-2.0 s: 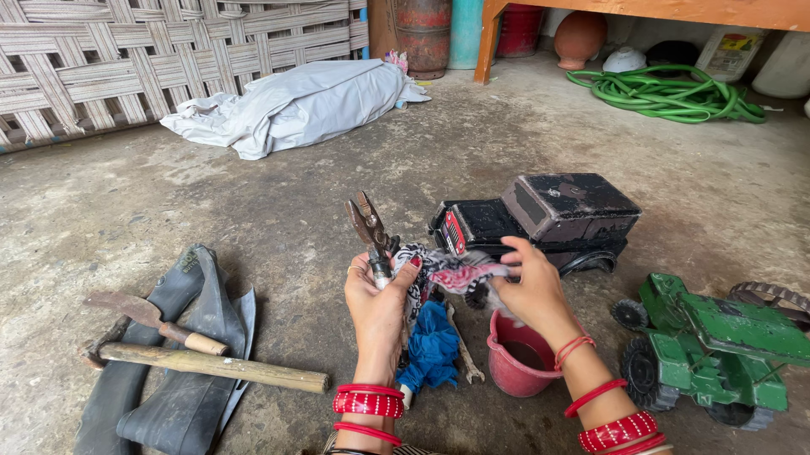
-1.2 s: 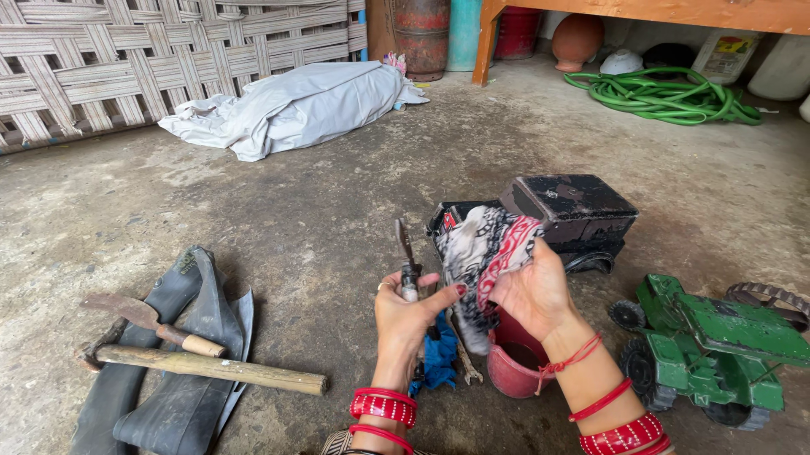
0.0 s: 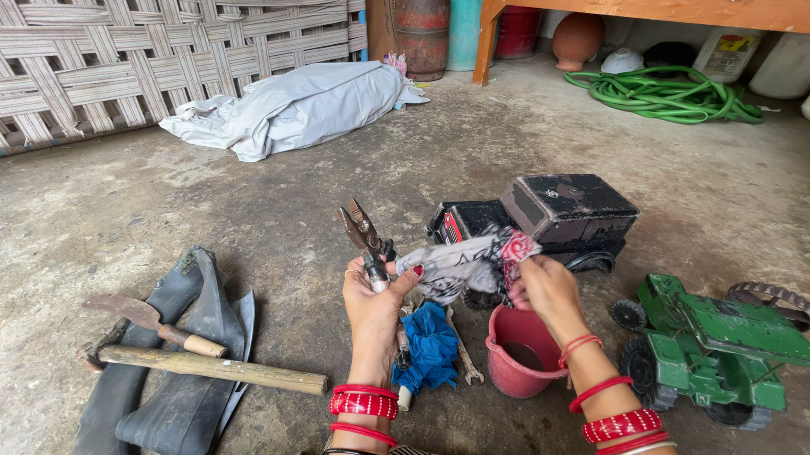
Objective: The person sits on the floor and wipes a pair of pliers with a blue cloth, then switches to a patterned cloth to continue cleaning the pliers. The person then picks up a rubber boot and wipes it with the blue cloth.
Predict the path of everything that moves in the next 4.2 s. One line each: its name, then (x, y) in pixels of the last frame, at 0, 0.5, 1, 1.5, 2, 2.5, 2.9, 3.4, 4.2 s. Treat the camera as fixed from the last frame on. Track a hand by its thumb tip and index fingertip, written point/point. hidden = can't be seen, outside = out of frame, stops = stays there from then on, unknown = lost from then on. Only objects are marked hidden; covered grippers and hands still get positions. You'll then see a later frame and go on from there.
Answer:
metal pliers with taped handles: (375, 255) (389, 260) (488, 289) (507, 291) (488, 280) (472, 283) (504, 295) (468, 265) (420, 257)
black, white and red patterned cloth: (466, 265) (528, 237) (509, 256) (536, 249) (549, 252) (516, 252) (528, 249) (541, 245) (451, 271)
left hand: (417, 270)/(384, 259) (401, 268)/(397, 265) (499, 289)/(501, 311) (511, 302)/(505, 309) (479, 285)/(489, 292) (498, 311)/(500, 293) (505, 288)/(481, 273) (463, 268)/(458, 260) (411, 267)/(419, 271)
right hand: (523, 255)/(514, 271) (539, 234)/(521, 218) (533, 255)/(515, 249) (557, 247)/(534, 256) (590, 229)/(543, 222) (531, 250)/(516, 245) (552, 241)/(528, 253) (563, 227)/(535, 231) (450, 270)/(451, 278)

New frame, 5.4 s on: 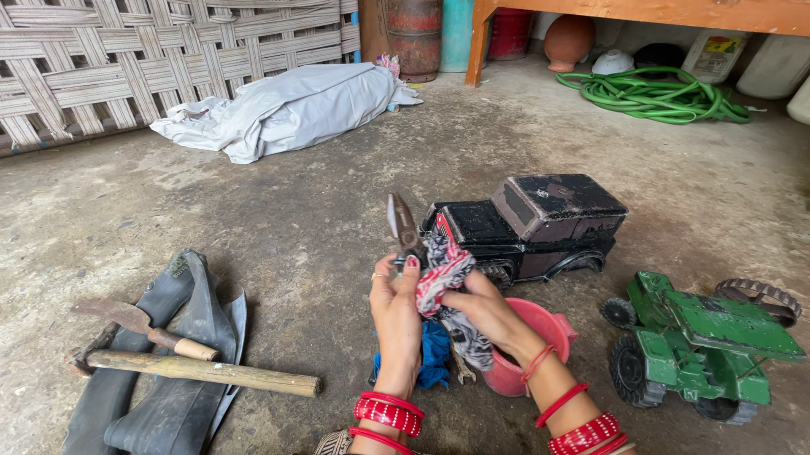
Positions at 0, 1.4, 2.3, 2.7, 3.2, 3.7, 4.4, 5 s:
metal pliers with taped handles: (409, 250) (396, 277) (464, 315) (448, 306) (447, 312) (416, 293) (406, 286) (390, 277)
black, white and red patterned cloth: (444, 278) (553, 227) (535, 242) (502, 243) (515, 253) (516, 246) (483, 253) (473, 246)
left hand: (409, 264)/(406, 256) (365, 260)/(387, 260) (439, 289)/(457, 291) (416, 284)/(438, 282) (423, 279)/(443, 285) (380, 271)/(404, 270) (386, 283)/(402, 273) (366, 275)/(385, 264)
right hand: (441, 296)/(429, 278) (582, 240)/(574, 225) (535, 235)/(521, 241) (503, 240)/(487, 247) (536, 232)/(513, 234) (539, 237)/(524, 229) (481, 262)/(490, 275) (473, 278)/(470, 263)

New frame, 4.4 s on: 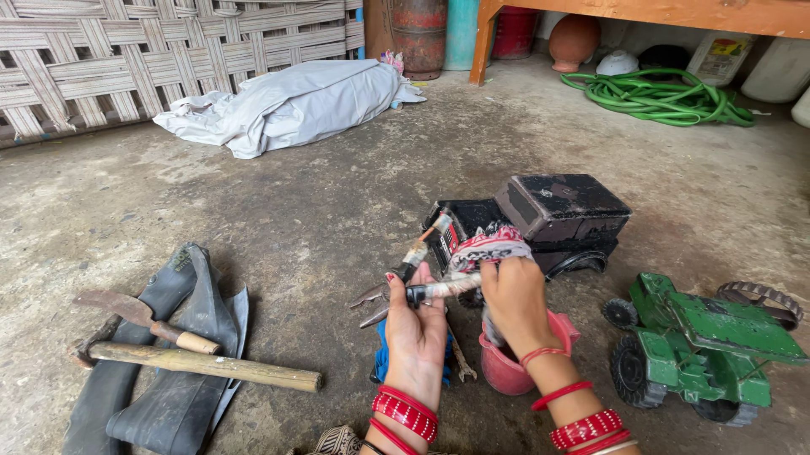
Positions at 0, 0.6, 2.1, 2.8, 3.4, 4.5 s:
metal pliers with taped handles: (410, 283) (394, 274) (407, 265) (466, 273) (468, 285) (452, 262)
black, white and red patterned cloth: (489, 252) (479, 244) (487, 244) (487, 240) (483, 248) (531, 229)
left hand: (390, 280)/(406, 270) (371, 272)/(390, 261) (424, 270)/(418, 257) (484, 293)/(478, 271) (477, 291)/(459, 257) (442, 285)/(435, 282)
right hand: (487, 260)/(495, 274) (479, 277)/(475, 261) (486, 264)/(473, 251) (485, 248)/(470, 258) (480, 254)/(464, 257) (529, 230)/(516, 224)

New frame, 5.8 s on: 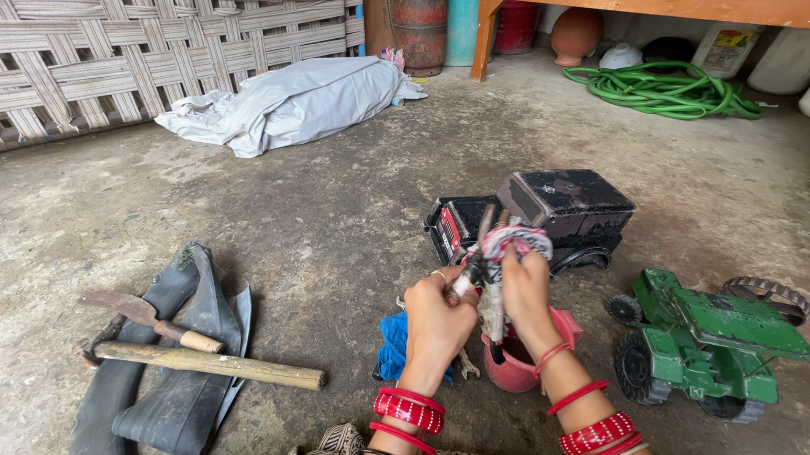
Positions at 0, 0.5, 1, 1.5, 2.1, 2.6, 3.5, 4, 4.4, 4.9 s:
metal pliers with taped handles: (482, 267) (492, 271) (458, 287) (503, 291) (464, 285) (495, 275) (443, 262) (410, 251) (395, 250) (376, 239)
black, white and red patterned cloth: (516, 244) (534, 240) (484, 249) (550, 239) (503, 253) (588, 241) (502, 292) (499, 340) (509, 339) (509, 339)
blue cloth: (395, 345) (395, 345) (395, 345) (395, 345) (395, 345) (395, 345) (395, 345) (395, 345) (402, 343) (430, 303)
left hand: (467, 290)/(464, 269) (471, 286)/(466, 281) (465, 291)/(455, 283) (494, 308)/(486, 287) (458, 301)/(458, 281) (481, 296)/(479, 278) (429, 277)/(423, 264) (395, 273)/(389, 257) (381, 269)/(379, 259) (361, 262)/(358, 246)
right hand: (510, 246)/(495, 257) (552, 222)/(536, 219) (479, 263)/(480, 247) (541, 230)/(551, 231) (489, 253)/(498, 275) (592, 224)/(581, 223) (509, 293)/(513, 281) (491, 302)/(509, 302) (439, 366)/(447, 321) (472, 265)/(485, 263)

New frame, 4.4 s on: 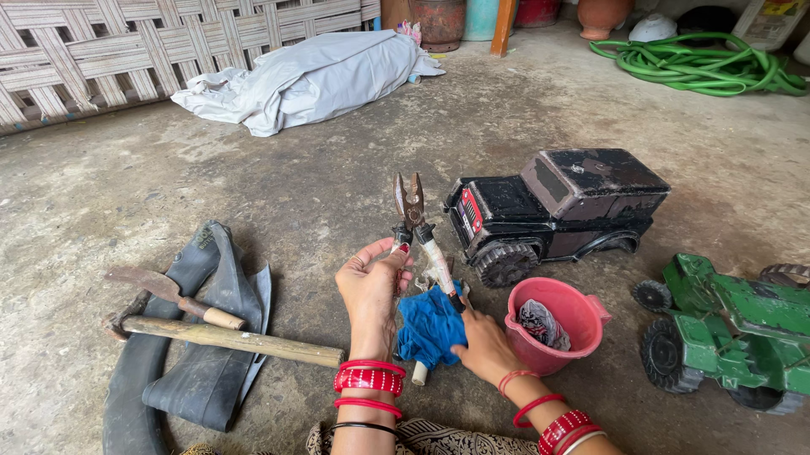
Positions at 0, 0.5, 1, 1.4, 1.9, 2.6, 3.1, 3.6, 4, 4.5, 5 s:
metal pliers with taped handles: (415, 230) (395, 219) (483, 253) (476, 247) (516, 278) (516, 265) (468, 264) (517, 279) (502, 253) (506, 260) (479, 243)
blue cloth: (432, 327) (479, 284) (512, 233) (532, 229) (557, 228) (558, 244) (533, 230) (567, 269) (555, 257) (555, 245) (532, 264)
left hand: (401, 250)/(398, 240) (380, 242)/(377, 226) (478, 263)/(466, 242) (470, 258)/(458, 240) (519, 285)/(517, 260) (495, 283)/(498, 262) (476, 272)/(472, 246) (516, 290)/(521, 271) (485, 270)/(481, 245) (497, 278)/(491, 258) (469, 262)/(464, 250)
right hand: (457, 348)/(464, 303) (494, 247)/(507, 245) (511, 217)/(515, 192) (544, 205)/(530, 193) (523, 219)/(566, 203) (603, 209)/(571, 206) (492, 220)/(521, 198) (599, 200)/(585, 209) (618, 206)/(575, 201) (551, 198)/(532, 197) (506, 214)/(497, 217)

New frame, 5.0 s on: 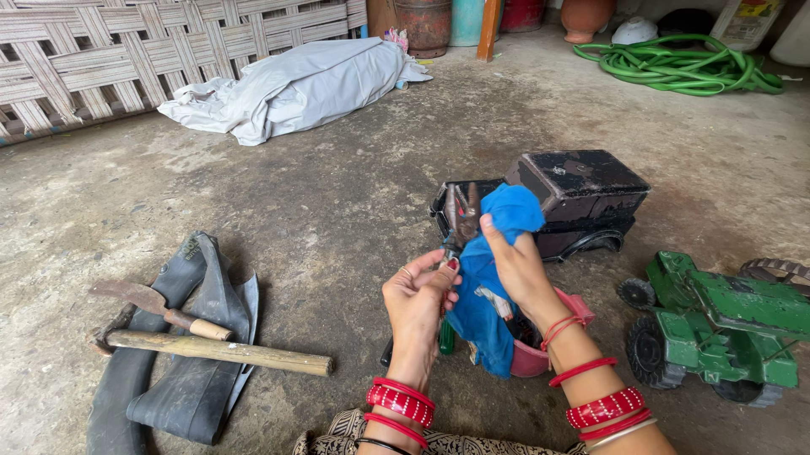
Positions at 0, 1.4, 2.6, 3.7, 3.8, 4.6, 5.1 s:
metal pliers with taped handles: (461, 246) (380, 223) (496, 268) (486, 255) (488, 256) (427, 258) (429, 260)
blue cloth: (494, 265) (467, 310) (517, 221) (517, 234) (523, 231) (522, 214) (469, 271)
left hand: (452, 266)/(447, 254) (366, 245)/(368, 237) (471, 286)/(471, 268) (461, 273)/(458, 252) (458, 263)/(454, 244) (444, 272)/(432, 247) (433, 244)/(441, 257)
right hand: (486, 218)/(479, 221) (458, 262)/(446, 244) (529, 199)/(519, 192) (537, 195)/(523, 189) (537, 202)/(527, 196) (571, 170)/(558, 169) (472, 217)/(452, 210)

